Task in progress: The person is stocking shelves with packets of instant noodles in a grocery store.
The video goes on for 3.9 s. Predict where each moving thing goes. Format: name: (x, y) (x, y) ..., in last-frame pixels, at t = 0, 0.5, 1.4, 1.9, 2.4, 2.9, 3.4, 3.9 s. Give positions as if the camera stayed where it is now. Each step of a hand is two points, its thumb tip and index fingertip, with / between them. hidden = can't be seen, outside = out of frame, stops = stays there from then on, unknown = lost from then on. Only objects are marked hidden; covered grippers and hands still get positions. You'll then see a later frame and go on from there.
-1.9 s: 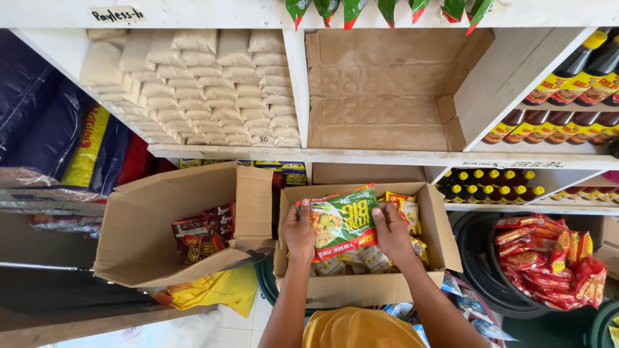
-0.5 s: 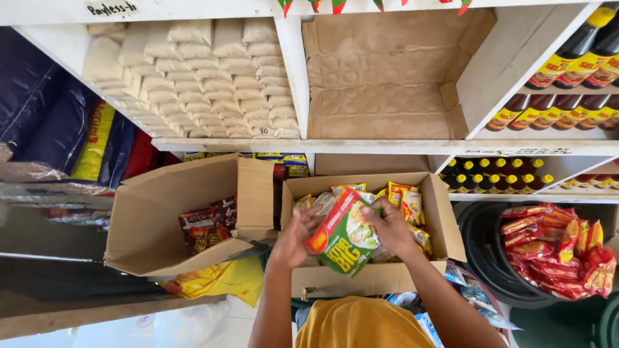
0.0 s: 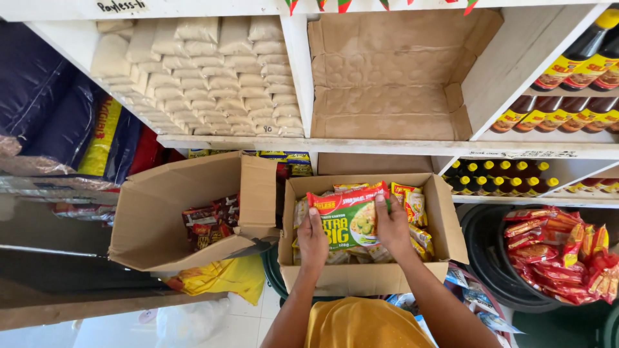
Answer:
green and red Xtra Big noodle packet: (348, 218) (356, 216) (342, 127) outside outside outside outside outside
left hand: (312, 210)/(324, 211) (317, 216)/(327, 220) (329, 155)/(326, 140) (327, 44)/(312, 3) outside outside outside outside
right hand: (378, 197)/(375, 201) (393, 191)/(382, 201) (368, 168)/(367, 147) (396, 22)/outside outside outside outside outside

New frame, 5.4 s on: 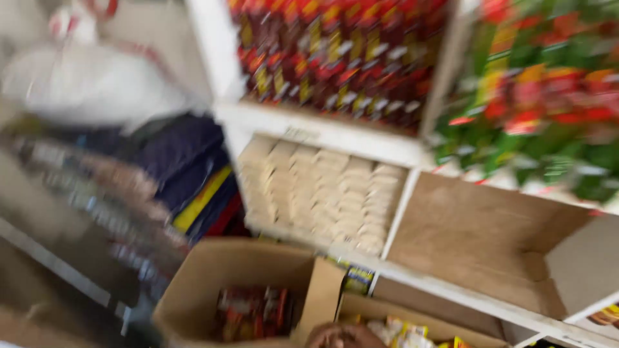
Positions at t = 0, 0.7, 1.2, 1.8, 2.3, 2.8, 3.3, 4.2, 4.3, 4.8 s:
green and red Xtra Big noodle packet: hidden hidden (326, 312) (318, 317) (300, 308) (262, 293) (282, 315) (348, 344) (358, 345) outside
left hand: (335, 322)/(335, 317) (256, 281)/(257, 282) (288, 310)/(290, 311) (305, 303)/(312, 308) (286, 296)/(290, 306) (236, 270)/(241, 279) (243, 294)/(250, 293) (328, 336)/(332, 331) (337, 336)/(341, 330) (354, 337)/(359, 333)
right hand: (338, 323)/(335, 326) (267, 275)/(266, 278) (319, 325)/(323, 327) (315, 324)/(323, 319) (291, 315)/(298, 310) (254, 266)/(261, 262) (303, 279)/(304, 287) (384, 305)/(384, 313) (398, 305)/(394, 312) (408, 316)/(404, 319)

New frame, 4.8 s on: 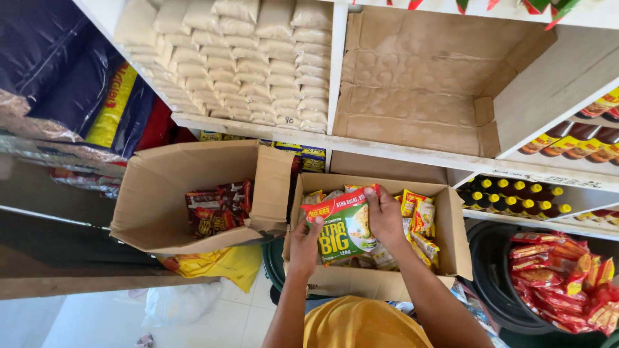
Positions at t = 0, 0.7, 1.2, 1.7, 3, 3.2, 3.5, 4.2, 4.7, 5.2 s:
green and red Xtra Big noodle packet: (342, 225) (350, 227) (351, 221) (342, 219) (353, 79) (357, 21) outside outside outside outside
left hand: (315, 218)/(322, 213) (313, 203)/(317, 216) (345, 229)/(346, 218) (331, 227)/(331, 219) (347, 134)/(342, 105) (362, 82)/(355, 38) outside outside outside outside
right hand: (366, 190)/(363, 192) (390, 195)/(389, 205) (392, 189)/(394, 202) (384, 209)/(388, 221) (392, 156)/(407, 125) (417, 116)/(439, 72) outside outside outside outside

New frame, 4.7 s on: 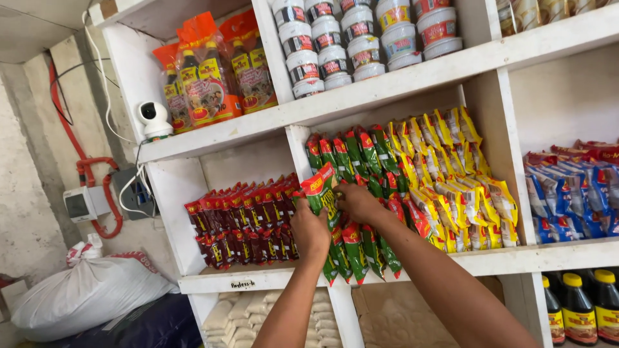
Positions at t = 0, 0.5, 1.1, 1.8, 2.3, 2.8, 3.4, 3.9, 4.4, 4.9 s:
green and red Xtra Big noodle packet: (300, 199) (301, 202) (303, 208) (305, 214) (305, 214) hidden hidden hidden hidden hidden
green and red Xtra Big noodle packet: (322, 196) (325, 194) (328, 197) (332, 196) (345, 198) hidden hidden hidden hidden hidden
left hand: (326, 209)/(315, 206) (329, 215)/(322, 217) (310, 219)/(310, 222) (310, 256)/(307, 251) unknown
right hand: (338, 206)/(335, 192) (337, 202)/(336, 192) (322, 199)/(329, 193) (336, 208)/(339, 195) outside outside outside outside outside outside

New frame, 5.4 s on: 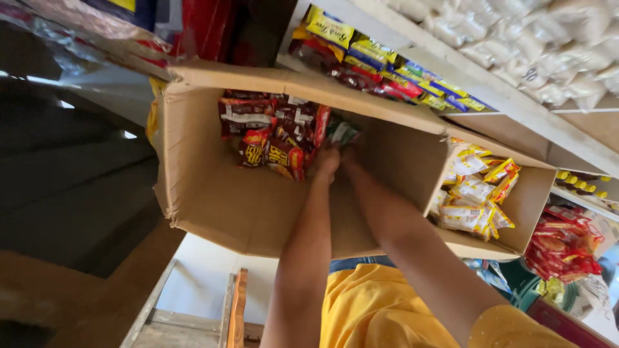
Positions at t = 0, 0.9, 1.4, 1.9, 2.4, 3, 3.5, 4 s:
green and red Xtra Big noodle packet: (340, 133) (335, 148) (467, 212) (493, 243) (508, 252) (503, 253) (534, 258) (574, 266)
left hand: (335, 144)/(330, 141) (305, 171)/(308, 162) (412, 214)/(419, 204) (466, 216)/(466, 204) (492, 240)/(484, 224) (488, 252)/(481, 229) (522, 266)/(511, 250) (548, 286)/(544, 264)
right hand: (338, 142)/(344, 146) (393, 205)/(406, 170) (534, 214)/(503, 197) (560, 232)/(540, 216) (563, 232)/(540, 216) (565, 238)/(537, 226) (586, 243)/(557, 229) outside/(616, 241)

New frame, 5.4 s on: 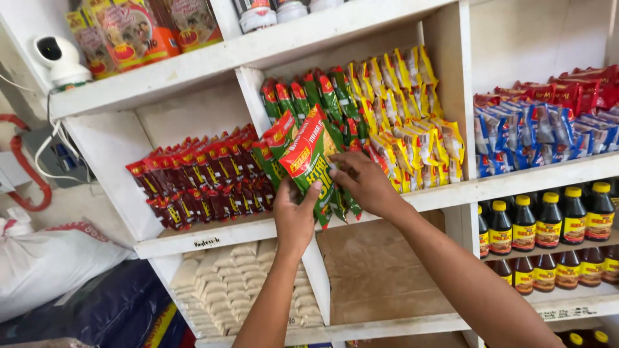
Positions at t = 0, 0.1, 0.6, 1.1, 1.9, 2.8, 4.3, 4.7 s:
green and red Xtra Big noodle packet: (313, 159) (310, 147) (309, 142) (304, 142) (299, 140) hidden hidden hidden
left hand: (317, 183)/(308, 171) (317, 173)/(308, 160) (312, 156)/(299, 153) (304, 157)/(294, 155) (302, 157)/(286, 152) outside outside outside
right hand: (335, 174)/(332, 158) (330, 162)/(329, 148) (320, 146)/(319, 139) (312, 149)/(311, 141) (311, 148)/(311, 141) outside outside outside

